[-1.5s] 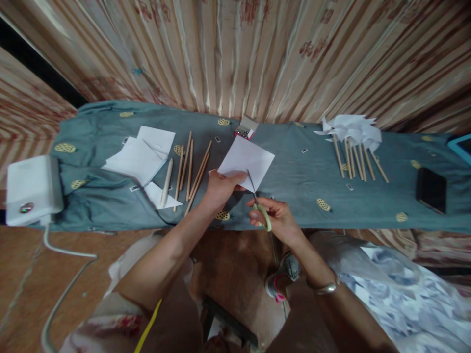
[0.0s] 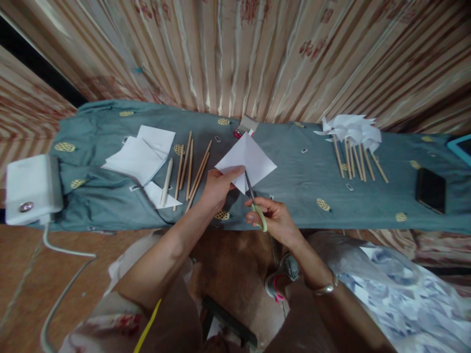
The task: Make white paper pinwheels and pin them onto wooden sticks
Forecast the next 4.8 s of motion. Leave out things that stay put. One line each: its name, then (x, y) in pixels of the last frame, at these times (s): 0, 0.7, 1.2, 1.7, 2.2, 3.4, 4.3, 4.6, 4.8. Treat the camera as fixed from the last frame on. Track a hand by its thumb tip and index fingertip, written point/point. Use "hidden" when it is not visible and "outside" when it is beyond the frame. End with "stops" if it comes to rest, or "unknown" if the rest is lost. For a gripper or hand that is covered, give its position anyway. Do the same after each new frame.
white paper square with diagonal slits: (246, 162) (253, 176) (272, 188) (285, 176) (263, 175) (235, 157) stops
scissors with light green handles: (253, 200) (294, 181) (306, 172) (322, 169) (295, 171) (254, 198) stops
left hand: (248, 169)/(242, 167) (254, 180)/(249, 177) (263, 196)/(260, 196) (259, 188)/(253, 190) (262, 178)/(262, 177) (229, 153)/(236, 155) (228, 153)/(232, 153) stops
right hand: (245, 216)/(246, 208) (285, 186)/(280, 183) (287, 181)/(293, 176) (302, 173)/(309, 171) (279, 173)/(284, 173) (249, 209)/(246, 207) (248, 213)/(246, 208) stops

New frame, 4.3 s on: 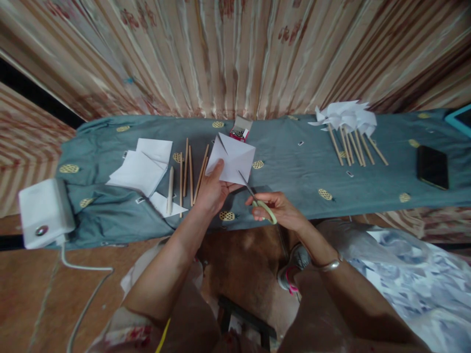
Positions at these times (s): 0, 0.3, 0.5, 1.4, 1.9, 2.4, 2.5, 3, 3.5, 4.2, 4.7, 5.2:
white paper square with diagonal slits: (231, 160) (231, 159) (231, 159) (235, 164) (234, 164) (235, 164) (235, 164) (235, 164) (229, 160) (245, 175) (260, 198) (259, 180)
scissors with light green handles: (255, 197) (254, 197) (254, 198) (255, 197) (254, 197) (255, 197) (255, 197) (254, 197) (256, 198) (291, 181) (290, 182) (292, 176)
left hand: (226, 157)/(230, 155) (225, 157)/(230, 155) (226, 158)/(230, 156) (230, 164)/(235, 160) (230, 163)/(235, 159) (230, 164)/(235, 161) (231, 162)/(235, 160) (231, 162)/(235, 161) (223, 159)/(226, 156) (240, 172)/(241, 169) (257, 185)/(255, 190) (262, 184)/(261, 183)
right hand: (252, 212)/(249, 207) (250, 213)/(248, 207) (250, 213)/(249, 207) (249, 211)/(248, 207) (248, 211)/(248, 207) (248, 212)/(248, 207) (248, 212)/(248, 207) (247, 210)/(249, 207) (253, 216)/(252, 212) (282, 187)/(279, 185) (276, 197)/(279, 187) (275, 184)/(280, 180)

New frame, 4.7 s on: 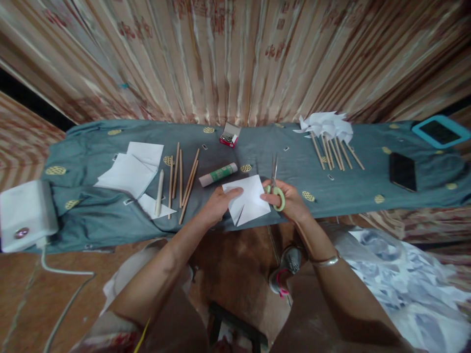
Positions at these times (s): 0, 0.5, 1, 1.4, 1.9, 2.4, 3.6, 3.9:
white paper square with diagonal slits: (247, 200) (245, 183) (230, 167) (225, 165) (228, 167) (230, 168) (233, 172) (232, 172)
scissors with light green handles: (273, 184) (275, 179) (261, 191) (253, 204) stops
left hand: (243, 187)/(242, 192) (248, 186)/(248, 186) (222, 170)/(229, 166) (217, 168)/(226, 163) (220, 170)/(231, 166) (223, 171)/(232, 166) (227, 174)/(235, 170) (225, 174)/(235, 170)
right hand: (260, 198)/(264, 189) (260, 186)/(266, 182) (253, 198)/(251, 198) (247, 220)/(248, 215) (247, 218)/(247, 214) stops

